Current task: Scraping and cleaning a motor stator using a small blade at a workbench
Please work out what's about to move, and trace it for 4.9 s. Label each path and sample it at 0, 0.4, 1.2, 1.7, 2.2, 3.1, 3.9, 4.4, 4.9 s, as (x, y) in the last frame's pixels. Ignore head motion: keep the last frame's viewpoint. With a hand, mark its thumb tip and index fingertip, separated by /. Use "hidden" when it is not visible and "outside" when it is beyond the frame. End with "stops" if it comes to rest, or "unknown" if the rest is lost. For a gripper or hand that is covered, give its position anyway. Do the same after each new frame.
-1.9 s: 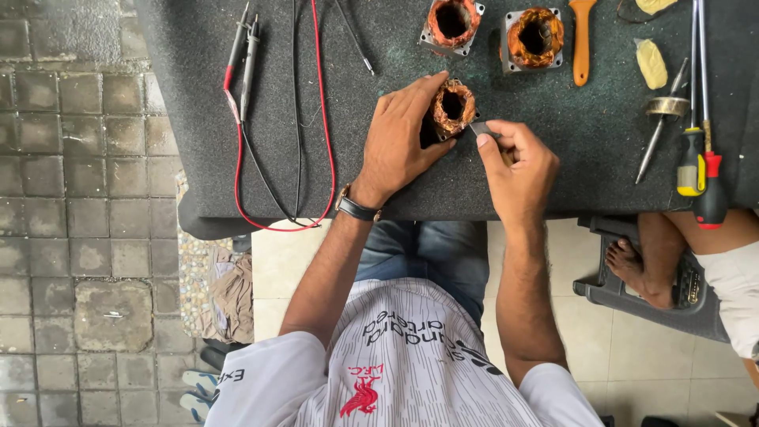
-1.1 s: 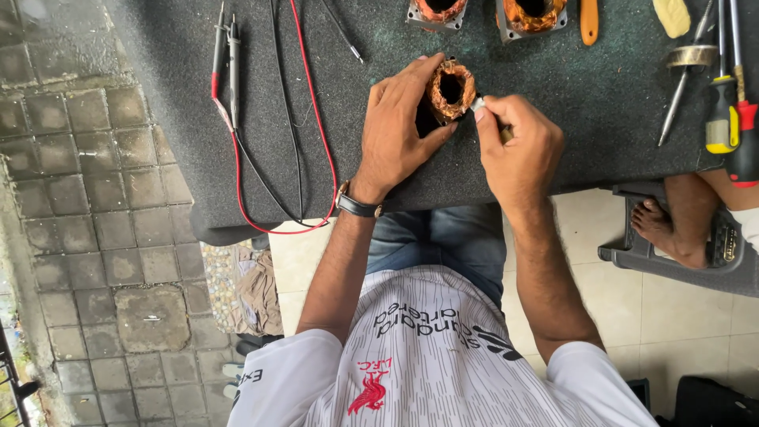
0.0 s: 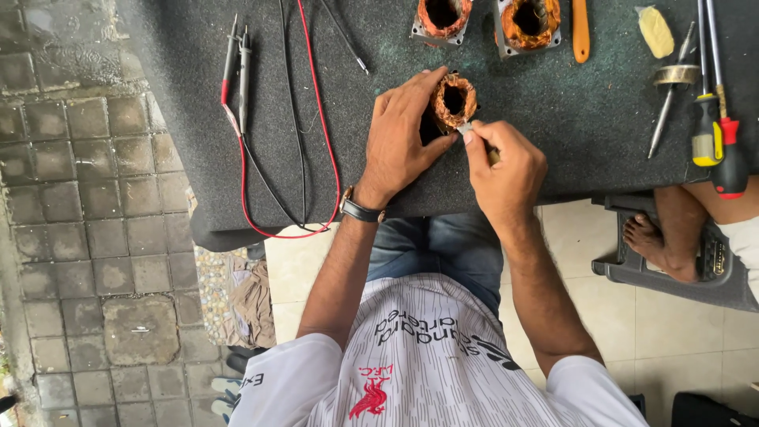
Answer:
left hand: (454, 140)/(443, 70) (458, 139)/(445, 71) (461, 139)/(444, 73) (460, 137)/(444, 73) (460, 138)/(444, 73) (456, 140)/(444, 71) (449, 115)/(446, 76) stops

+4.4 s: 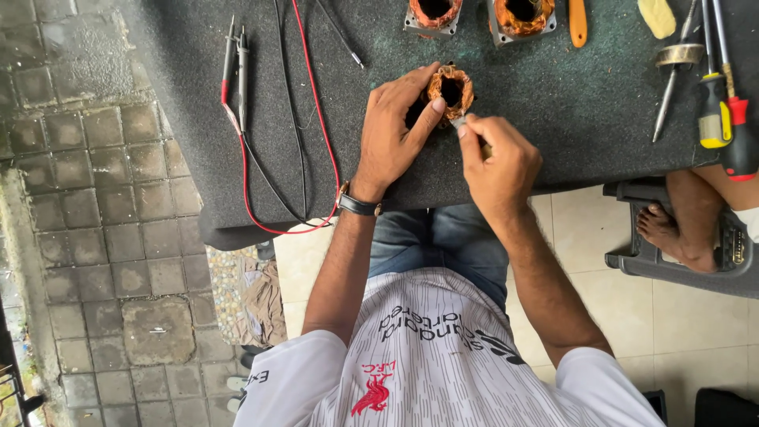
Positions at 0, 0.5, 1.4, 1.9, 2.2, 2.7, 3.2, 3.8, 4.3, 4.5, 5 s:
small copper-wound motor stator: (448, 96) (447, 98) (449, 97) (450, 94) (448, 93) (445, 89) (445, 79) (450, 69) (447, 64) (446, 68) (438, 105)
small scraper blade: (460, 123) (465, 119) (460, 124) (456, 127) (507, 107) (509, 109) (508, 111) (503, 111) (499, 112) (500, 108) (515, 104)
left hand: (441, 102)/(439, 67) (441, 103)/(439, 68) (442, 102)/(439, 67) (442, 101)/(440, 66) (441, 98)/(439, 66) (457, 105)/(435, 58) (452, 84)/(436, 44) (454, 78)/(447, 34) (452, 73)/(447, 31) (451, 69)/(444, 33) (425, 106)/(456, 75)
right hand: (466, 124)/(466, 125) (470, 119)/(471, 123) (465, 125)/(466, 128) (463, 128)/(463, 130) (511, 111)/(513, 106) (513, 117)/(520, 105) (515, 119)/(521, 105) (509, 117)/(516, 105) (508, 114)/(510, 107) (510, 110)/(511, 100) (522, 116)/(527, 104)

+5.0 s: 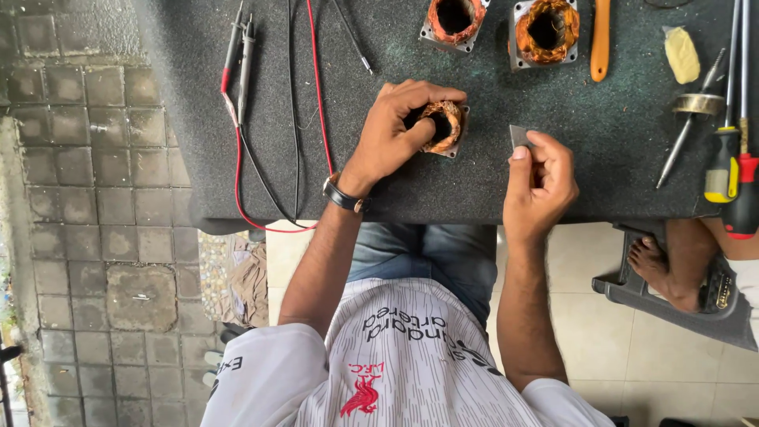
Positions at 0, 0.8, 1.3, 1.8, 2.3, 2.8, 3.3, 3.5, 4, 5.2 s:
small copper-wound motor stator: (440, 128) (446, 142) (448, 138) (454, 138) (458, 132) (455, 138) stops
small scraper blade: (519, 136) (502, 148) (502, 152) (489, 134) (477, 148) (473, 158) (462, 171) (482, 155) (483, 150) (471, 164)
left hand: (427, 128)/(463, 101) (458, 134)/(465, 118) (454, 139)/(468, 104) (450, 137)/(475, 109) (449, 130)/(476, 110) (445, 144)/(473, 121) (443, 142)/(474, 118) (442, 145)/(471, 122) stops
right hand: (525, 150)/(532, 138) (504, 161)/(510, 146) (505, 162)/(510, 157) (492, 137)/(490, 138) (481, 154)/(484, 155) (476, 164)/(481, 167) (467, 176)/(470, 176) (480, 165)/(484, 159) (481, 156)/(483, 151) (472, 173)/(476, 165)

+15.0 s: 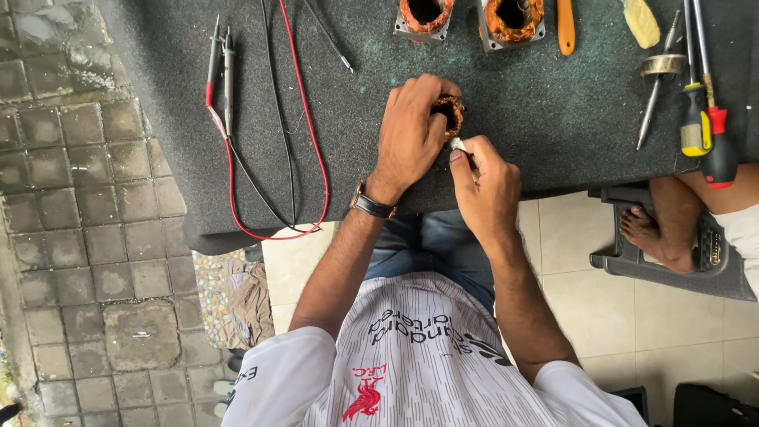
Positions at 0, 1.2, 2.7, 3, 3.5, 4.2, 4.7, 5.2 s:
small copper-wound motor stator: (445, 117) (444, 118) (445, 120) (444, 118) (436, 117) (426, 107) stops
small scraper blade: (458, 145) (455, 149) (461, 145) (457, 148) (465, 149) (450, 133) (451, 126) (451, 102)
left hand: (434, 119)/(455, 100) (434, 116)/(460, 93) (435, 117)/(458, 97) (435, 117)/(458, 96) (425, 107)/(447, 88) (421, 96)/(429, 79) (422, 87)/(430, 86) (421, 84)/(431, 80)
right hand: (457, 153)/(463, 165) (457, 158)/(456, 161) (459, 153)/(464, 152) (458, 156)/(458, 157) (468, 162)/(468, 140) (453, 142)/(450, 131) (456, 137)/(453, 124) (456, 109)/(451, 99)

